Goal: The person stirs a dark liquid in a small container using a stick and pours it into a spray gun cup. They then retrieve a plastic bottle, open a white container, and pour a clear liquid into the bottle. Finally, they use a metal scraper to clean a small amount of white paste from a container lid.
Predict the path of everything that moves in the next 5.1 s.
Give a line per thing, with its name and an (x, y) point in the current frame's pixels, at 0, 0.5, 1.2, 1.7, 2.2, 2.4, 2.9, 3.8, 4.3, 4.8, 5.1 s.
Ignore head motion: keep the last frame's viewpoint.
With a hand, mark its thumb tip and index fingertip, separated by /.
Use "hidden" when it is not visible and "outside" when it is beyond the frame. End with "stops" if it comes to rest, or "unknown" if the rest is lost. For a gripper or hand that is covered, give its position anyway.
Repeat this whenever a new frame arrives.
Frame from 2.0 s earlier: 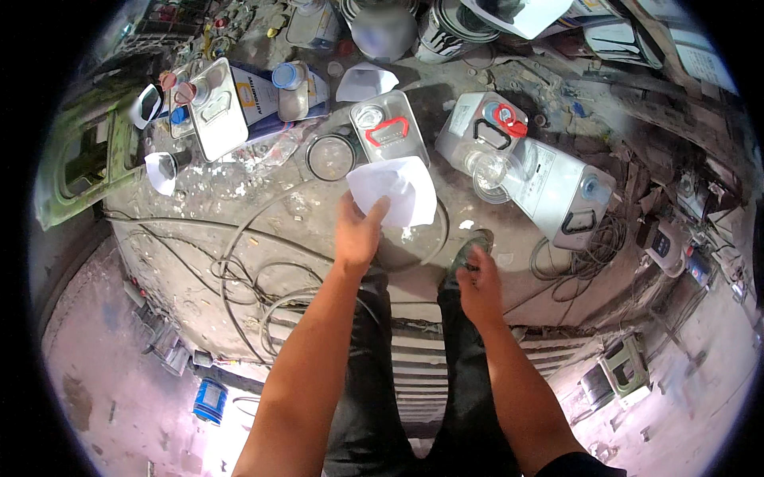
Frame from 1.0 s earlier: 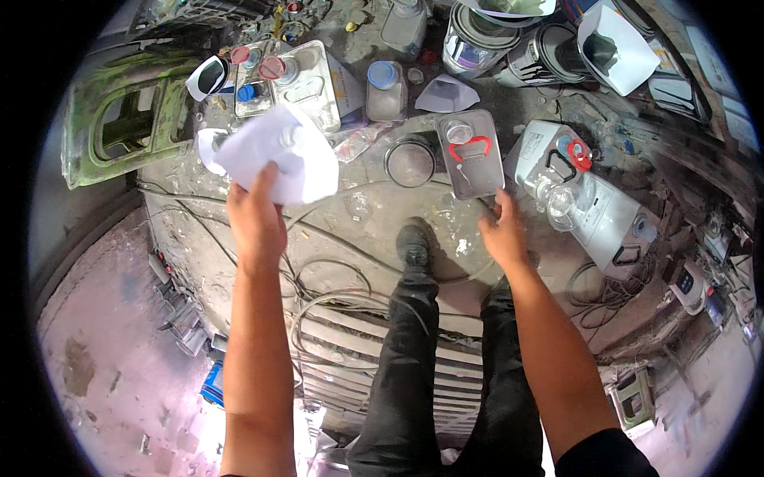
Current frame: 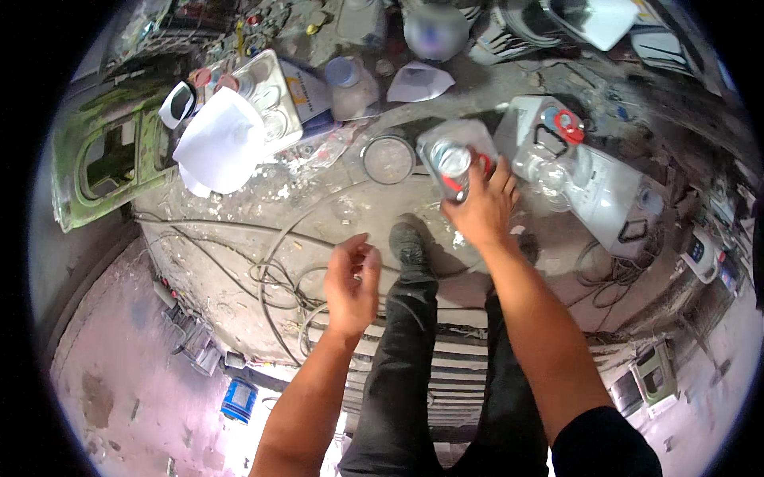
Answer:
metal can with red handle: (457, 157) (483, 293) (544, 300) (572, 291) (585, 299) (585, 300) (588, 292) (583, 294) (579, 293) (540, 281) (499, 257)
white screw cap: (452, 159) (475, 316) (488, 349) (435, 367) (431, 362) (430, 362) (431, 362) (431, 363) (430, 363) (427, 363) (423, 362)
left hand: (375, 256)/(365, 237) (442, 343)/(449, 336) (470, 325)/(460, 338) (429, 353)/(426, 364) (425, 348)/(429, 359) (424, 348)/(427, 361) (425, 347)/(428, 360) (425, 348)/(426, 361) (424, 348)/(427, 359) (422, 349)/(425, 358) (418, 350)/(421, 359)
right hand: (448, 201)/(472, 148) (473, 333)/(462, 290) (520, 333)/(540, 290) (564, 310)/(578, 259) (585, 298)/(589, 245) (585, 293)/(587, 240) (587, 283)/(583, 233) (581, 283)/(585, 245) (580, 287)/(580, 236) (541, 304)/(558, 256) (493, 289)/(517, 244)

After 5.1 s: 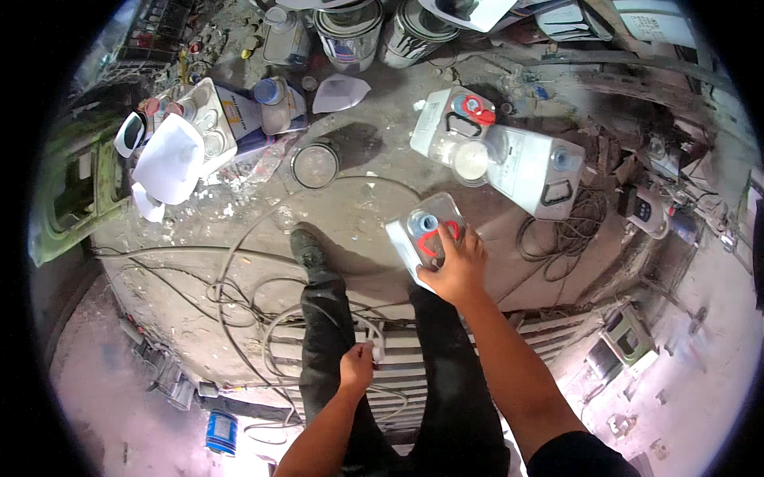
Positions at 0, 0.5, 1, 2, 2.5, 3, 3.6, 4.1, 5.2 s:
metal can with red handle: (426, 238) (375, 135) stops
white screw cap: (376, 352) (346, 332) (337, 147) (363, 109) (360, 119) stops
metal can with yellow and blue label: (222, 123) (222, 123) (222, 123) (222, 123) (222, 123) (222, 123) (218, 111) (227, 227) (450, 300)
red screw cap: hidden hidden hidden hidden (181, 113) (181, 113) (199, 102) (172, 241) (438, 310)
left hand: (370, 342)/(376, 352) (338, 322)/(342, 325) (342, 153)/(327, 144) (360, 133)/(359, 111) (241, 164)/(216, 159) unknown
right hand: (426, 270)/(441, 224) (360, 167)/(390, 125) (364, 172)/(392, 131) (396, 280)/(402, 247) (351, 266)/(352, 226) (308, 252)/(305, 206) (210, 160)/(222, 97) (254, 298)/(232, 234) (446, 337)/(438, 301)

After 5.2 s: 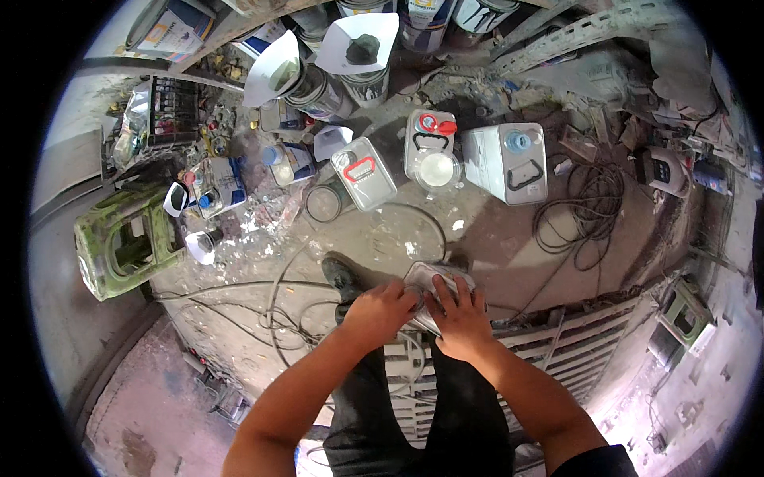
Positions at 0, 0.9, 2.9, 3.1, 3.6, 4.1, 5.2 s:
metal can with yellow and blue label: (437, 293) (482, 262) (499, 258) (500, 259) (500, 257) (463, 272) (306, 282)
red screw cap: (413, 298) (391, 335) (383, 338) (382, 338) (383, 338) (375, 335) (223, 308)
left hand: (414, 317)/(408, 301) (387, 329)/(392, 334) (385, 333)/(392, 336) (383, 334)/(391, 336) (384, 333)/(391, 337) (379, 330)/(385, 332) (252, 312)/(249, 304)
right hand: (444, 329)/(430, 296) (477, 268)/(477, 215) (467, 228)/(480, 214) (467, 229)/(479, 214) (467, 230)/(481, 208) (461, 291)/(466, 236) (281, 318)/(270, 295)

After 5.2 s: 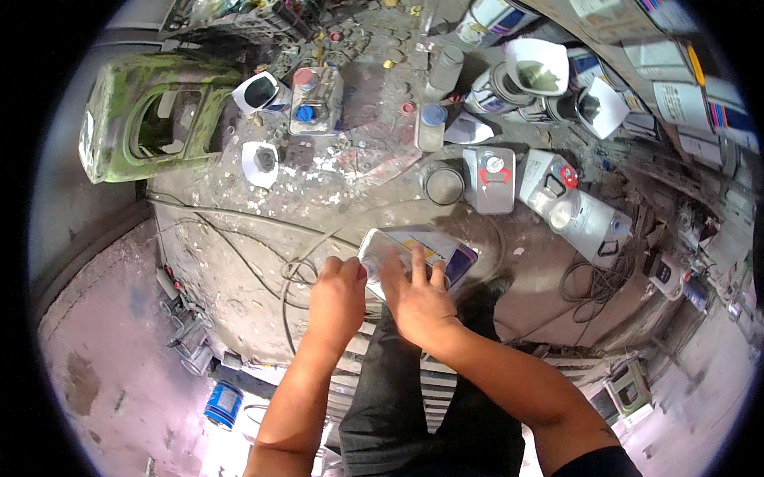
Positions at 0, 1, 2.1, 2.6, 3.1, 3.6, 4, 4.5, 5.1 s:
metal can with yellow and blue label: (414, 260) (377, 159) (398, 120) stops
red screw cap: (361, 272) (329, 142) (326, 115) hidden hidden hidden hidden hidden hidden
long metal stirring stick: hidden hidden hidden hidden (174, 352) (174, 352) (178, 343) (173, 353) (191, 339)
left hand: (363, 280)/(359, 268) (310, 226)/(283, 186) (400, 385)/(374, 359) (338, 403)/(330, 385) (292, 420)/(299, 405) (252, 392)/(272, 389) (233, 390)/(243, 389) (240, 393)/(246, 390) (249, 401)/(251, 398)
right hand: (396, 295)/(390, 266) (363, 208)/(365, 151) (485, 332)/(483, 294) (439, 321)/(464, 305) (187, 355)/(187, 351) (174, 341)/(172, 339) (176, 333)/(176, 329) (166, 339)/(167, 336) (196, 328)/(201, 327)

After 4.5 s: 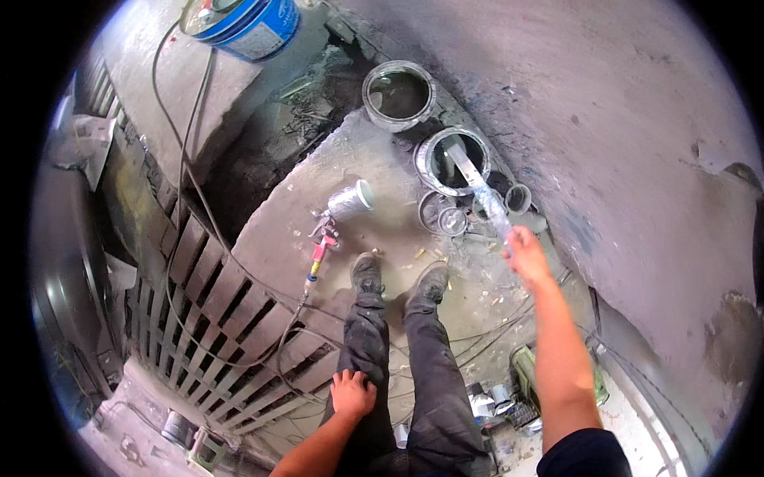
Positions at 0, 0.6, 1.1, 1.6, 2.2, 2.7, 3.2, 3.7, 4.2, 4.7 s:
long metal stirring stick: (481, 191) (452, 212) (463, 261) (456, 205) (459, 268) (440, 204) (448, 234) (433, 241) (491, 346) (534, 453)
left hand: (370, 385)/(364, 379) (351, 386)/(348, 378) (354, 386)/(349, 380) (352, 387)/(348, 381) (352, 384)/(347, 378) (350, 386)/(346, 380) (349, 386)/(346, 381) (343, 386)/(341, 379) (338, 395)/(330, 371) (447, 416)/(435, 383)
right hand: (509, 235)/(507, 237) (457, 260)/(451, 270) (468, 311)/(462, 310) (450, 263)/(464, 245) (447, 326)/(459, 305) (426, 255)/(423, 257) (440, 282)/(425, 294) (431, 279)/(419, 296) (470, 389)/(470, 383) (492, 475)/(491, 470)

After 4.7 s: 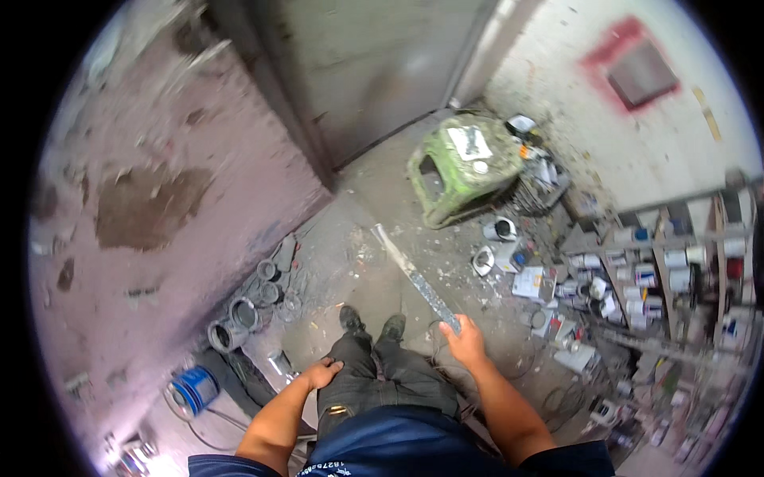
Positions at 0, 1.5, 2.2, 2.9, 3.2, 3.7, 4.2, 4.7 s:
long metal stirring stick: (417, 278) (506, 258) (538, 164) (544, 195) (530, 220) (563, 216) (526, 246) (555, 190)
paint-stained white paper: (469, 142) (476, 127) (515, 144) (542, 182) (536, 169) (541, 162) (544, 158) (559, 183)
left hand: (342, 364)/(332, 360) (472, 134)/(473, 128) (503, 123)/(504, 125) (532, 155)/(547, 168) (526, 142)/(542, 155) (537, 136)/(550, 151) (535, 127)/(552, 145) (551, 140)/(572, 171)
right hand: (443, 327)/(455, 318) (493, 299)/(491, 311) (528, 223)/(528, 233) (518, 254)/(543, 238) (506, 287)/(528, 268) (546, 296)/(551, 272) (517, 320)/(513, 311) (533, 279)/(552, 247)

